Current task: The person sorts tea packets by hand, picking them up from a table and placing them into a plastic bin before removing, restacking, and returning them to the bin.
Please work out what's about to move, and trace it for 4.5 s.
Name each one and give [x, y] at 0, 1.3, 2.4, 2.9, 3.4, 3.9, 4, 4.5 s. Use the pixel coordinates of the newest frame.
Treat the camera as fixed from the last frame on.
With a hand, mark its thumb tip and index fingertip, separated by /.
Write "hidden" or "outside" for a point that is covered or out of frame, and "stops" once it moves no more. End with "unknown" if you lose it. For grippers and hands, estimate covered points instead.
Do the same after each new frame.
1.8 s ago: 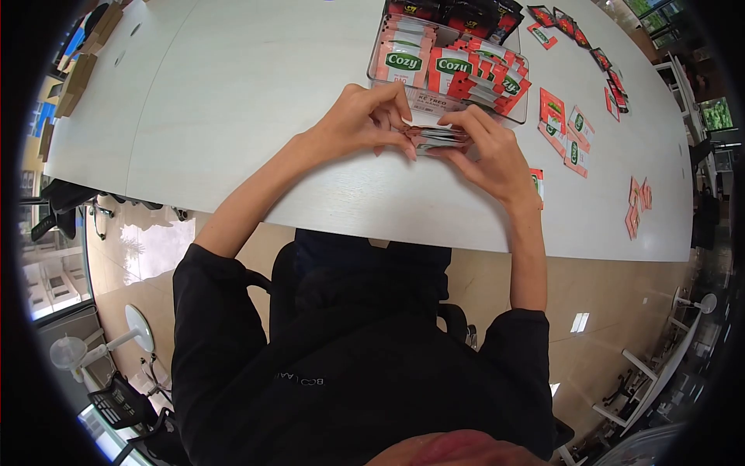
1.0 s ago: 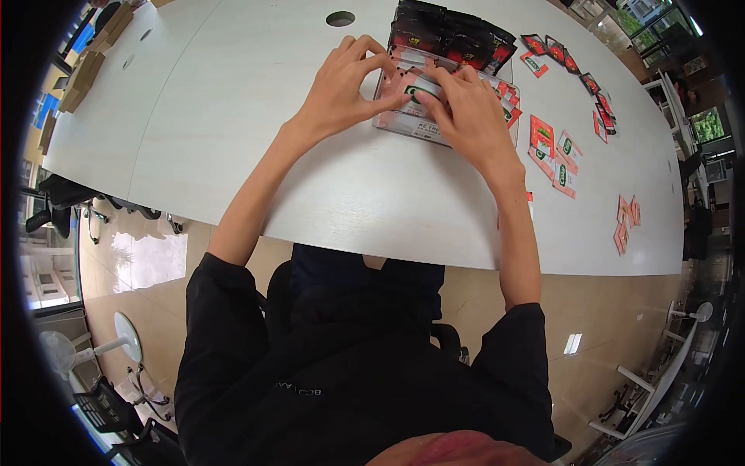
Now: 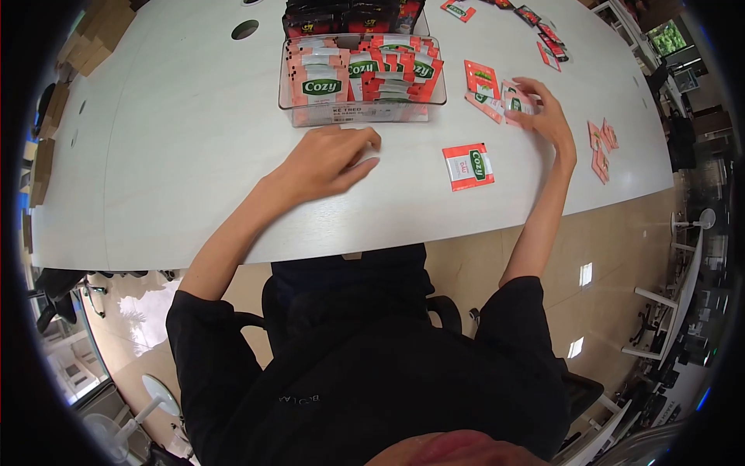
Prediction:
pair of pink Cozy tea packets: [517, 104] [308, 72] [328, 77] [318, 85] [326, 82] [326, 81] [324, 83] [330, 81]
left hand: [364, 158]/[366, 148] [375, 163]/[372, 150] [376, 166]/[374, 152] [376, 164]/[371, 151] [376, 164]/[370, 151] [376, 161]/[370, 149] [364, 168]/[357, 162] [350, 159]/[339, 161]
right hand: [506, 115]/[513, 82] [324, 63]/[316, 37] [353, 71]/[339, 57] [344, 76]/[343, 68] [346, 85]/[343, 80] [338, 91]/[327, 83] [338, 94]/[328, 85] [340, 107]/[326, 106]

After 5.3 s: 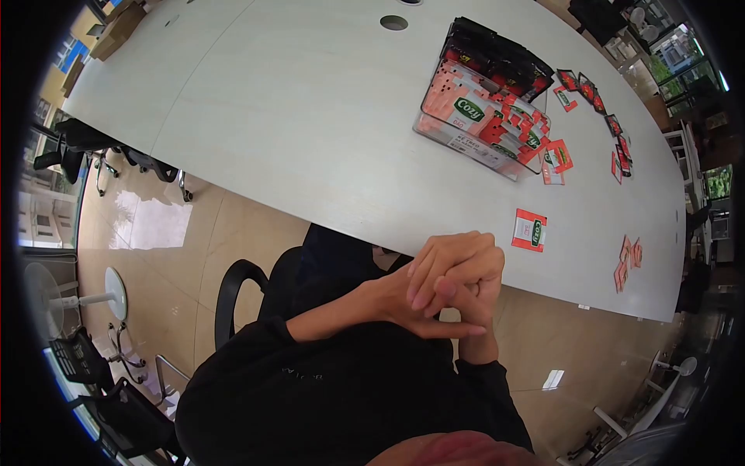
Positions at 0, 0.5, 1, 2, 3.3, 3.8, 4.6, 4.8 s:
pink Cozy tea packet: [552, 170] [552, 170] [552, 170] [552, 170] [544, 187] [584, 167] [474, 109] [470, 114]
left hand: [473, 336]/[475, 292] [467, 372]/[470, 329] [364, 242]/[360, 224] [446, 245]/[456, 199] [433, 232]/[439, 220] [439, 239]/[440, 221] stops
right hand: [433, 292]/[428, 303] [473, 300]/[465, 329] [575, 191]/[579, 175] [546, 192]/[556, 171] [550, 174]/[563, 160] [585, 164]/[588, 168] [471, 111]/[477, 98] [478, 117]/[481, 106]

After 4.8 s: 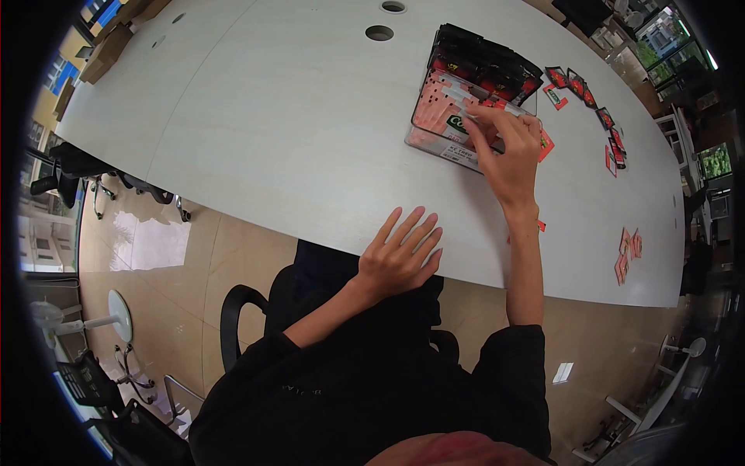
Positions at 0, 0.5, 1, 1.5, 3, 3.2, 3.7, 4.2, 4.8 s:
pink Cozy tea packet: [459, 125] [444, 122] hidden hidden hidden hidden hidden hidden hidden
red Cozy tea packet: [610, 161] [610, 161] [610, 161] [610, 161] [611, 162] [604, 156] [569, 154] [565, 145] [578, 133]
right hand: [467, 126]/[470, 114] [451, 127]/[463, 91] [423, 135]/[435, 90] [404, 139]/[437, 88] [607, 169]/[613, 166] [597, 168]/[604, 161] [567, 157]/[575, 147] [570, 142]/[582, 133] [584, 143]/[585, 141]

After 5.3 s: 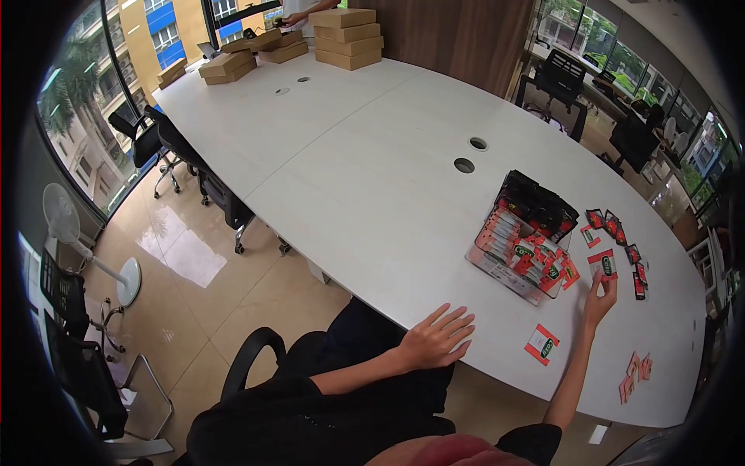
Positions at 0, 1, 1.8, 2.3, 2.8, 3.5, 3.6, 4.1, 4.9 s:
red Cozy tea packet: [603, 266] [598, 265] [531, 265] [533, 267] [544, 280] [544, 280] [544, 280] hidden hidden
right hand: [599, 272]/[602, 270] [586, 269]/[589, 268] [549, 279]/[549, 270] [544, 283]/[539, 266] [553, 249]/[554, 240] [548, 263]/[549, 255] [546, 263]/[545, 250] [529, 248]/[527, 242] [540, 250]/[537, 242]

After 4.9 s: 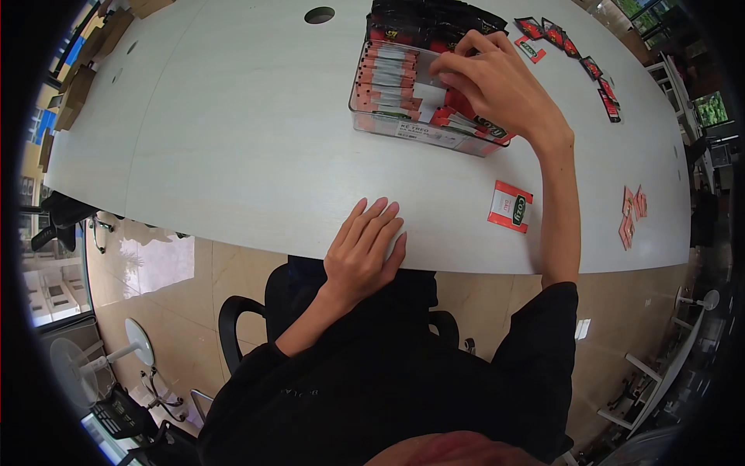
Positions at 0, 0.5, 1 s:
right hand: [462, 84]/[452, 73] [480, 131]/[460, 117] [470, 131]/[457, 105]

